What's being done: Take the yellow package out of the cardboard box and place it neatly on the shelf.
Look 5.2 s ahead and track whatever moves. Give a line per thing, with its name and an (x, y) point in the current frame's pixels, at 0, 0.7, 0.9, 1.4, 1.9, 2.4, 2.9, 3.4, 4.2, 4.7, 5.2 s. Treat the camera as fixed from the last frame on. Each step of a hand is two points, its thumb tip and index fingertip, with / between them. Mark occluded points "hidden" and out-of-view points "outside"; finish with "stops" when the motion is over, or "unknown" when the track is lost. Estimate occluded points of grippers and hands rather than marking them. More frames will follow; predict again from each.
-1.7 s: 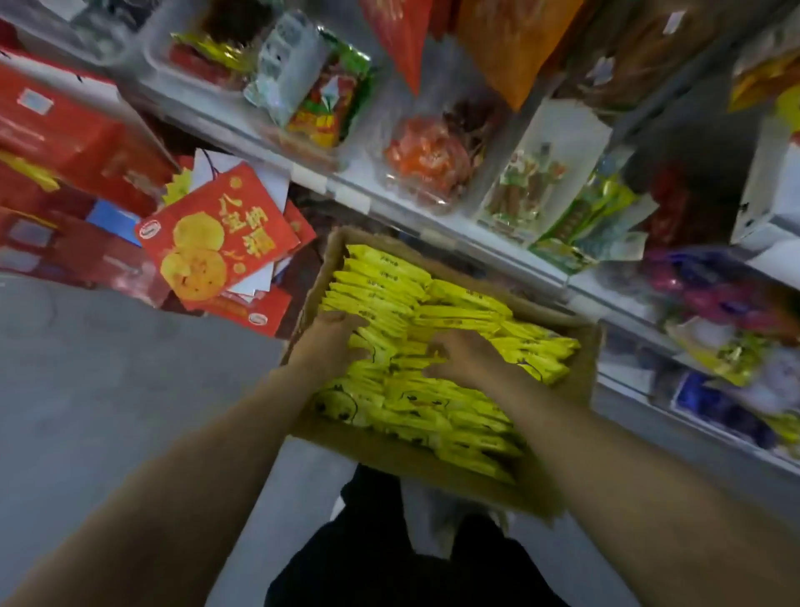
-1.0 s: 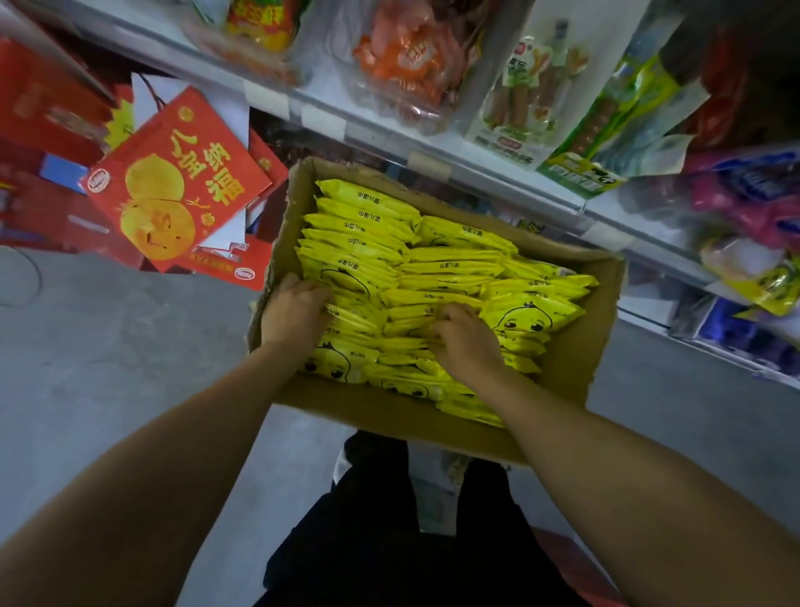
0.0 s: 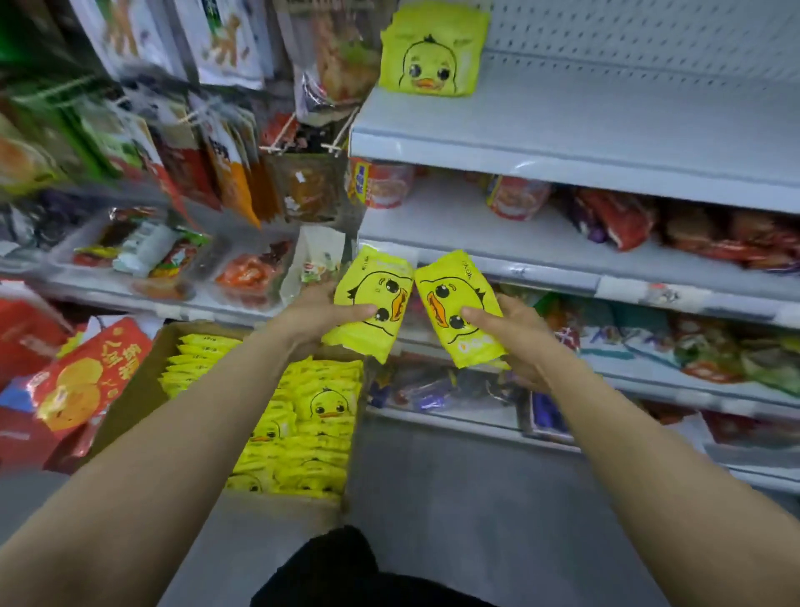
yellow duck package: (372, 304) (441, 140) (433, 103) (423, 74) (423, 73) hidden hidden hidden hidden hidden hidden
yellow duck package: (459, 308) (567, 124) (551, 85) (514, 52) (497, 60) (430, 97) (427, 94) (428, 84) (436, 86) stops
left hand: (374, 316)/(373, 299) (441, 150)/(432, 129) (432, 103)/(417, 67) (416, 75)/(422, 37) (418, 68)/(416, 33) (411, 97)/(422, 27) (405, 108)/(417, 33) (401, 99)/(400, 27) (246, 147)/(214, 63) (126, 199)/(111, 151) (178, 348)/(179, 325)
right hand: (459, 317)/(464, 307) (577, 124)/(586, 111) (559, 78)/(570, 67) (516, 41)/(525, 32) (501, 52)/(508, 35) (427, 88)/(434, 69) (430, 105)/(434, 39) (446, 77)/(451, 21) (339, 125)/(328, 50) (173, 187)/(176, 143) (213, 338)/(227, 318)

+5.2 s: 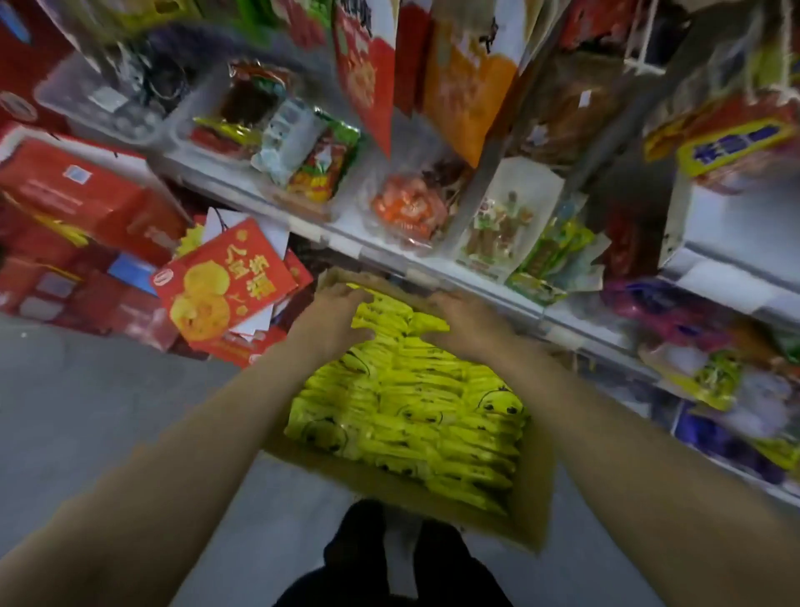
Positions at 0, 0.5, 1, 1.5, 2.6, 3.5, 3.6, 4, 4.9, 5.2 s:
yellow duck package: hidden hidden hidden (367, 360) outside outside outside outside outside outside
yellow duck package: hidden hidden hidden (454, 367) outside outside outside outside outside outside
left hand: (374, 340)/(368, 300) (359, 375)/(358, 345) (345, 375)/(343, 362) (369, 344)/(359, 345) outside outside outside outside outside outside
right hand: (420, 337)/(427, 302) (415, 414)/(418, 392) (422, 404)/(428, 402) (476, 363)/(474, 365) outside outside outside outside outside outside

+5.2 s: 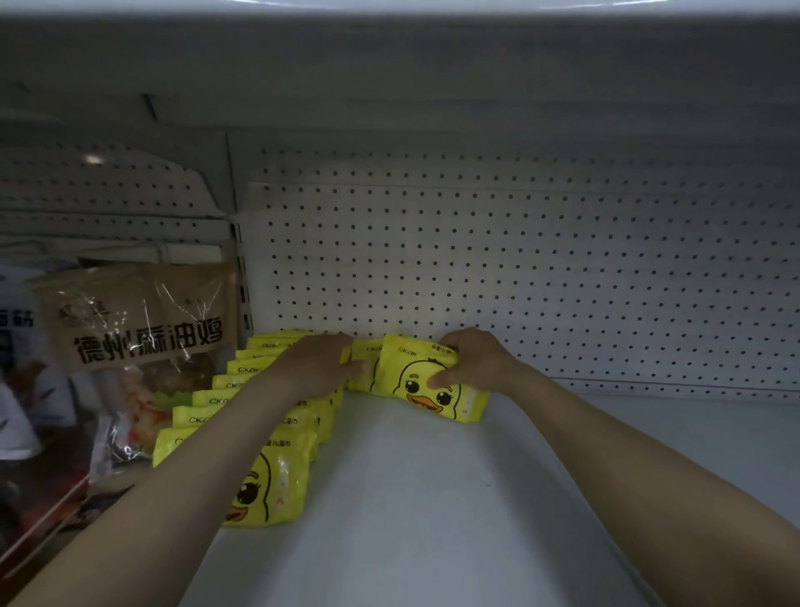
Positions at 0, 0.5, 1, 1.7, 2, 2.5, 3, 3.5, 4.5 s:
yellow duck package: (429, 379) (400, 376) (401, 380) stops
left hand: (368, 362)/(352, 333) (361, 377)/(346, 343) (364, 379)/(344, 349) (289, 510)/(265, 431) outside outside outside outside outside
right hand: (428, 388)/(435, 364) (397, 384)/(399, 340) (405, 374)/(409, 335) (364, 479)/(358, 391) outside/(134, 592) outside outside outside outside

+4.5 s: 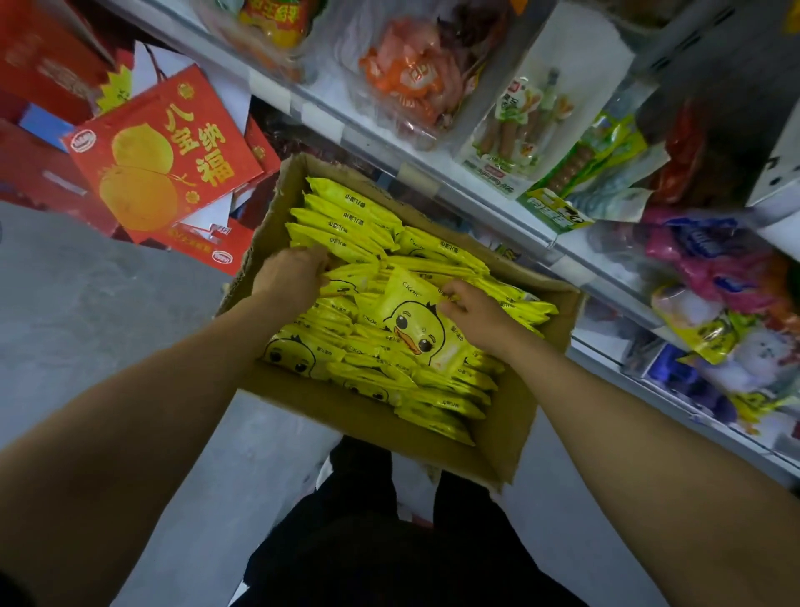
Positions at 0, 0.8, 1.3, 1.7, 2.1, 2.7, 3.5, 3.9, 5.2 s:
yellow duck package: (340, 275) outside outside outside outside outside hidden hidden hidden
yellow duck package: (422, 320) outside outside hidden hidden hidden outside outside hidden
left hand: (323, 279)/(318, 273) outside/(757, 400) outside unknown
right hand: (438, 301)/(439, 295) outside unknown

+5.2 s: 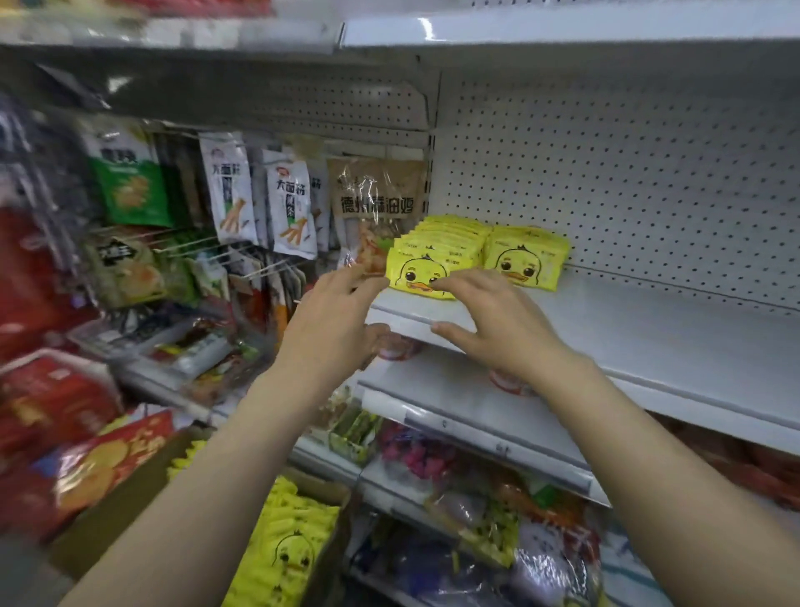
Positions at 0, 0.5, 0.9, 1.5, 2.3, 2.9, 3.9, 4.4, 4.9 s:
yellow duck package: hidden hidden hidden hidden hidden (194, 477) (450, 337) (515, 287) (518, 272)
yellow duck package: hidden hidden hidden hidden hidden (244, 475) (542, 302) (600, 253) (608, 250)
left hand: (383, 329)/(386, 276) (180, 330)/(184, 286) (149, 343)/(161, 314) (178, 470)/(190, 451) (181, 503)/(193, 481) (188, 462)/(183, 464) (453, 340)/(445, 319) (515, 286)/(525, 262) (513, 272)/(519, 244)
right hand: (434, 323)/(433, 281) (231, 323)/(233, 286) (185, 338)/(190, 309) (214, 475)/(229, 458) (225, 518)/(231, 514) (259, 455)/(270, 466) (545, 316)/(558, 304) (606, 264)/(619, 255) (614, 259)/(625, 250)

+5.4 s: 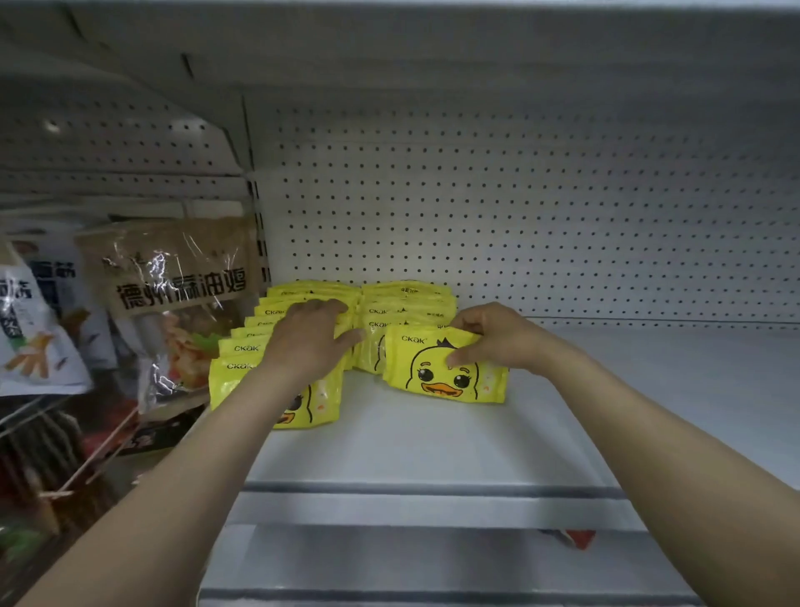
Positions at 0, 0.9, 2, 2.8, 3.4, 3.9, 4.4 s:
yellow duck package: (445, 364) (407, 357) (399, 399) stops
left hand: (361, 329)/(342, 306) (353, 340)/(326, 331) outside outside outside outside outside
right hand: (445, 368)/(445, 343) (409, 348)/(415, 307) outside outside outside outside outside

